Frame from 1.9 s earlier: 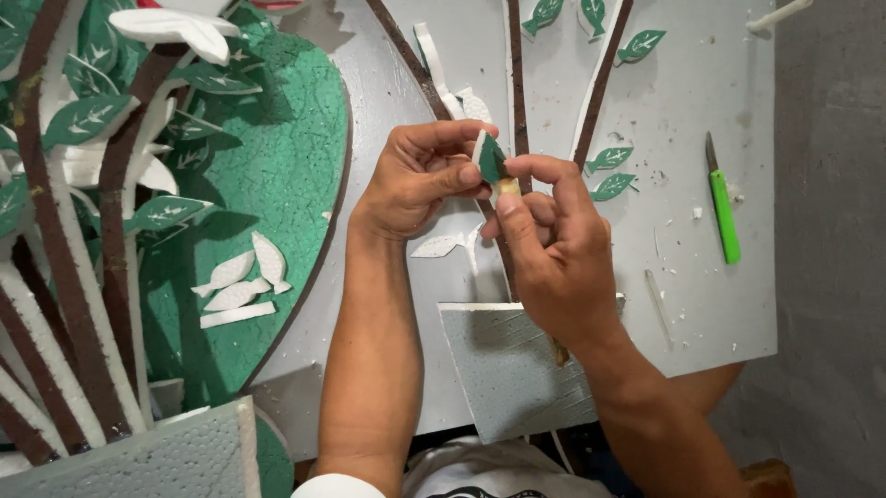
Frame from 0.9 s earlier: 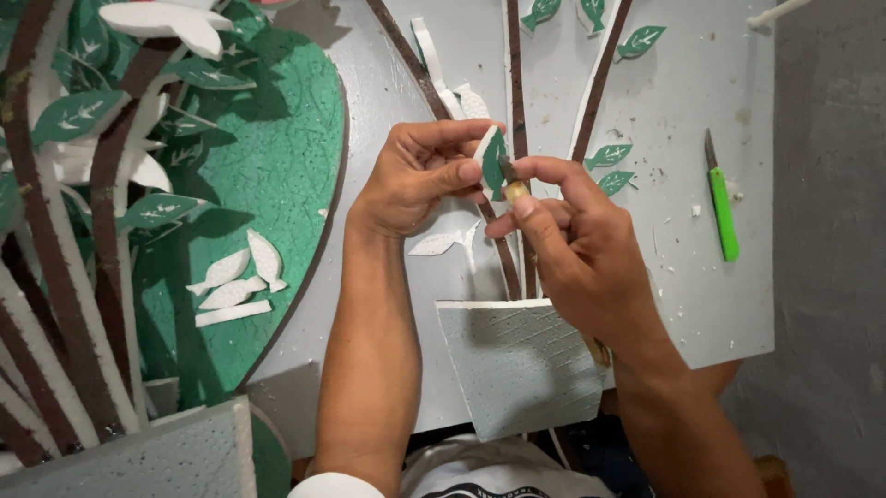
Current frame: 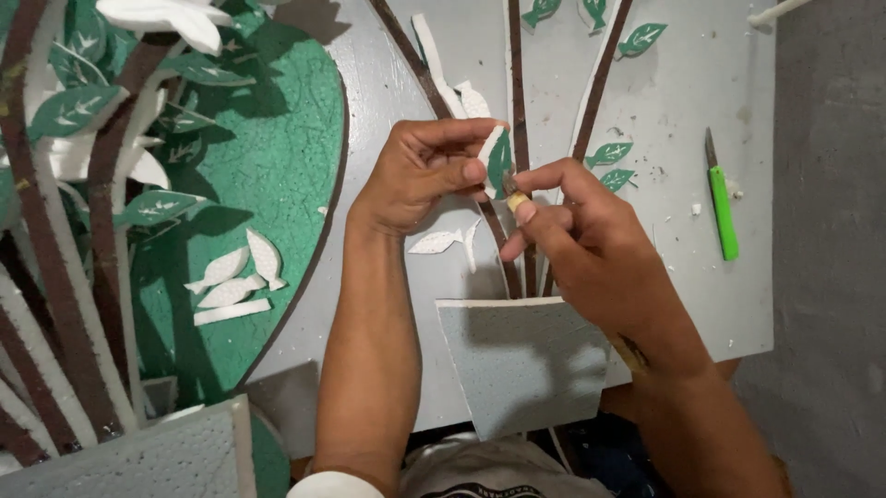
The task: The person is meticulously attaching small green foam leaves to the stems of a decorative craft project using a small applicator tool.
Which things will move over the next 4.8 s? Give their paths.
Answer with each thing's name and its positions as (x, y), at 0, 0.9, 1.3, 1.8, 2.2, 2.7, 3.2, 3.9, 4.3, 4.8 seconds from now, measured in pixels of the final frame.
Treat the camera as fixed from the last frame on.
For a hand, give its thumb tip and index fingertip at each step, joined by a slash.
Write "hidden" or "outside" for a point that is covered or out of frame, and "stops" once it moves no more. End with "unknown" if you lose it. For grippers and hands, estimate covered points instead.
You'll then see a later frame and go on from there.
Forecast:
wooden-handled craft knife: (551, 252) (540, 191) (551, 217) (531, 236) (533, 239) (536, 241) (536, 244) (559, 267) stops
right hand: (524, 209)/(510, 203) (515, 182)/(531, 151) (561, 220)/(537, 184) (521, 205)/(509, 169) (519, 211)/(508, 173) (520, 209)/(511, 172) (520, 211)/(514, 160) (532, 202)/(510, 173) stops

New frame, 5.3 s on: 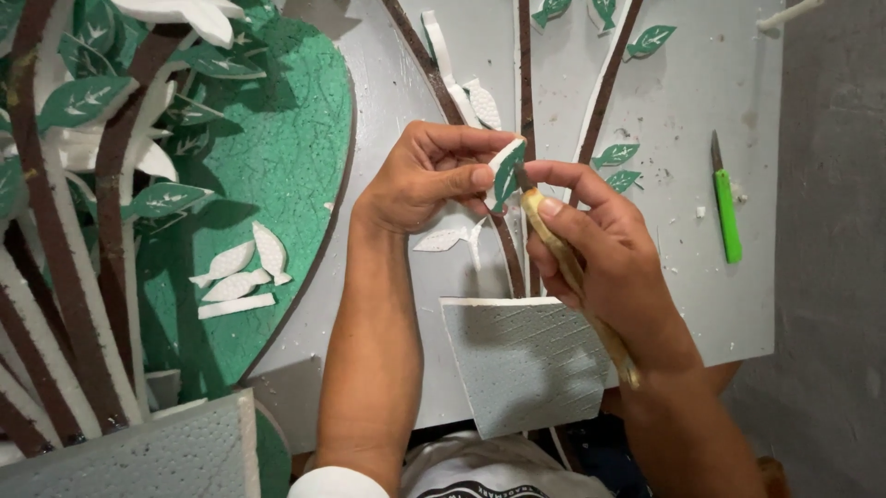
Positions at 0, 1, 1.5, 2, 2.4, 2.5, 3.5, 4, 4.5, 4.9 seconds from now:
wooden-handled craft knife: (573, 274) (566, 272) (569, 285) (554, 273) (552, 273) (553, 274) (568, 277) (567, 274) (559, 277) (559, 277)
right hand: (546, 201)/(517, 181) (539, 200)/(522, 179) (539, 218)/(517, 174) (542, 205)/(522, 163) (538, 202)/(518, 167) (543, 202)/(529, 155) (553, 207)/(530, 160) (551, 203)/(527, 162) (543, 209)/(528, 164) (543, 212)/(525, 162)

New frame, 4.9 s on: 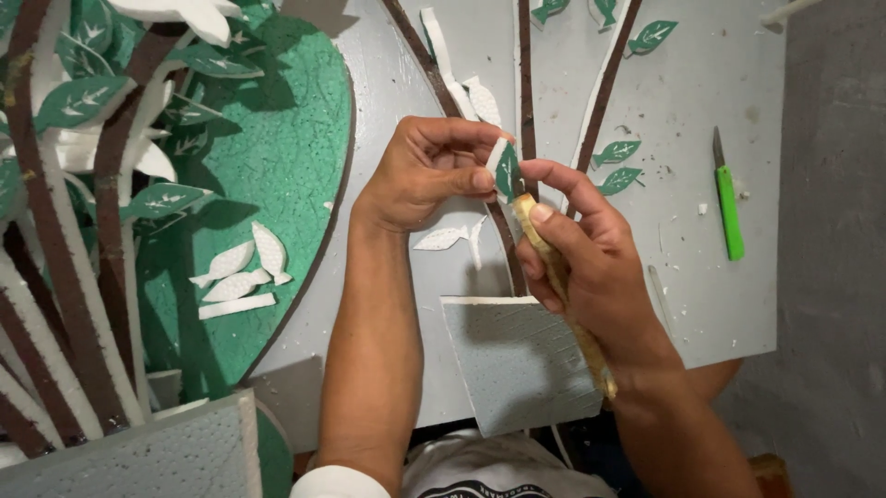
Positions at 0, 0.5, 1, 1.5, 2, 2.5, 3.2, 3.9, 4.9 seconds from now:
wooden-handled craft knife: (558, 277) (560, 286) (566, 276) (564, 286) (518, 256) (562, 254) (561, 273) (559, 273) (566, 279)
left hand: (495, 184)/(504, 138) (496, 183)/(505, 137) (495, 187)/(505, 141) (493, 176)/(504, 133) (489, 166)/(505, 126) (490, 167)/(515, 120) (494, 175)/(515, 133) stops
right hand: (541, 211)/(523, 161) (540, 217)/(522, 161) (550, 207)/(526, 163) (545, 220)/(525, 163) (524, 245)/(509, 166) (556, 215)/(538, 188) (535, 206)/(523, 177) stops

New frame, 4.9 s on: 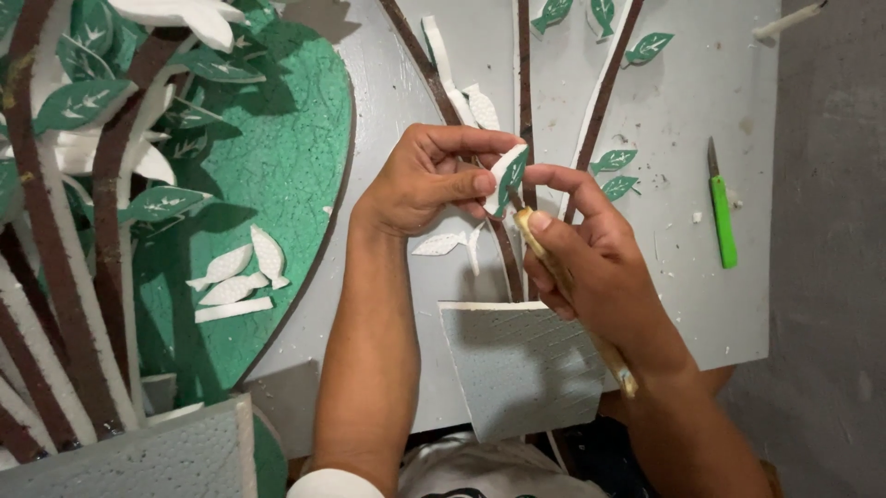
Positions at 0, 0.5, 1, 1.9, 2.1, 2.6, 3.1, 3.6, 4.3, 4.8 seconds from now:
green foam leaf with carved veins: (508, 178) (510, 179) (509, 182) (508, 182) (509, 181) (496, 160) (498, 166) (502, 168) stops
left hand: (495, 184)/(516, 145) (496, 185)/(518, 145) (496, 187)/(517, 148) (495, 188)/(516, 148) (498, 188)/(518, 148) (484, 172)/(490, 129) (485, 178)/(489, 137) (490, 183)/(490, 142) stops

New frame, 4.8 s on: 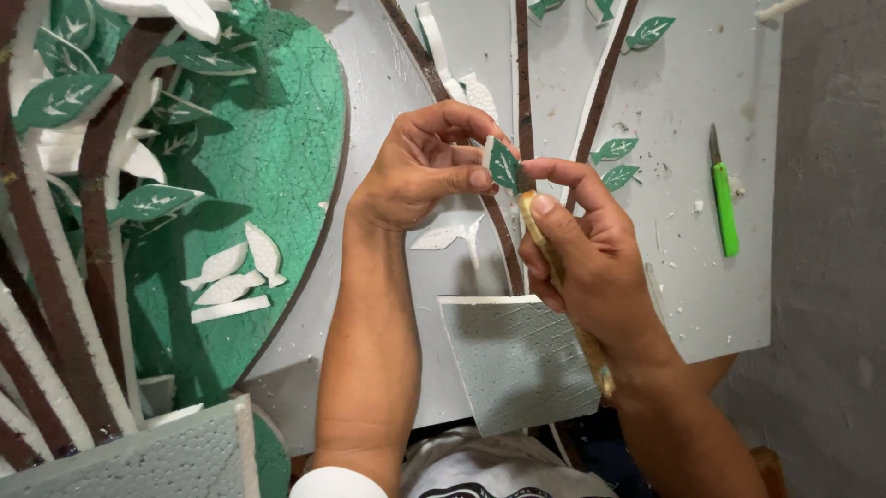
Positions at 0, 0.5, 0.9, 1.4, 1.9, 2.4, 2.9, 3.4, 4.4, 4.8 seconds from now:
wooden-handled craft knife: (558, 274) (557, 280) (563, 283) (583, 260) (546, 267) (545, 264) (574, 267) (584, 176) outside (503, 96)
green foam leaf with carved veins: (503, 165) (505, 166) (506, 168) (501, 149) (501, 146) (499, 149) (501, 141) (498, 136) outside outside
left hand: (491, 181)/(492, 138) (494, 181)/(492, 140) (495, 185)/(494, 144) (486, 156)/(506, 107) (486, 159)/(493, 105) (491, 167)/(493, 119) (492, 150)/(503, 98) (484, 150)/(495, 92) (368, 148)/(422, 155) (342, 141)/(417, 148)
right hand: (536, 200)/(520, 174) (533, 206)/(518, 176) (535, 209)/(517, 181) (565, 196)/(552, 149) (539, 193)/(526, 151) (535, 188)/(520, 152) (563, 187)/(548, 143) (532, 153)/(570, 99) (497, 10)/outside (474, 119)/(479, 68)

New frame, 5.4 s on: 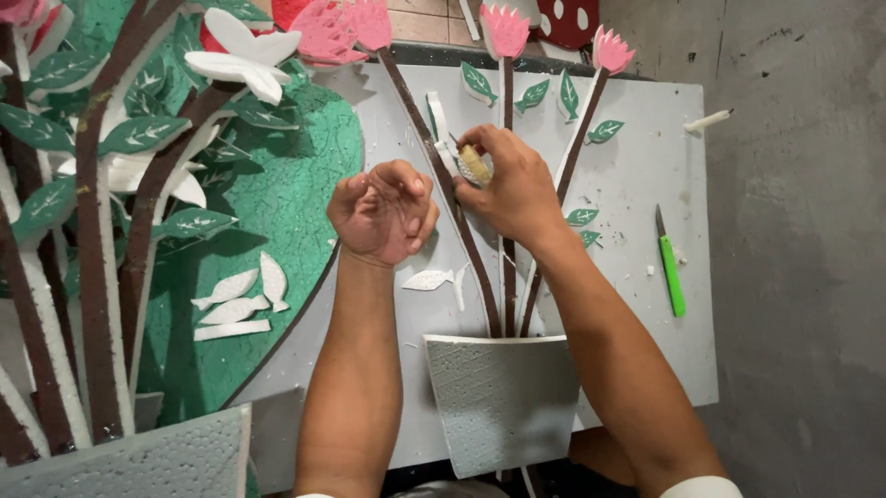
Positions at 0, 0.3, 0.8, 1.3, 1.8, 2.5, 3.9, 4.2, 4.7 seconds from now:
wooden-handled craft knife: (475, 166) (484, 159) (502, 163) (588, 216) (525, 296) (588, 287) (585, 373) (543, 377) (528, 374)
plain green foam leaf: hidden hidden (471, 154) (549, 170) (473, 255) (492, 251) (504, 297) (503, 297) (496, 300)
white foam leaf: hidden hidden (488, 168) (558, 186) (494, 264) (552, 260) (495, 246) stops
left hand: (354, 180)/(419, 190) (353, 176)/(419, 185) (373, 182)/(429, 201) (403, 186)/(451, 188) (463, 269)/(478, 241) (492, 252)/(498, 233) (493, 314)/(515, 272) (488, 313)/(517, 266) (491, 319)/(510, 270)
right hand: (457, 184)/(464, 147) (464, 178)/(472, 140) (465, 168)/(489, 141) (541, 186)/(577, 166) (469, 278)/(509, 245) (552, 251)/(575, 232) (596, 346)/(572, 299) (540, 361)/(529, 307) (534, 345)/(522, 298)

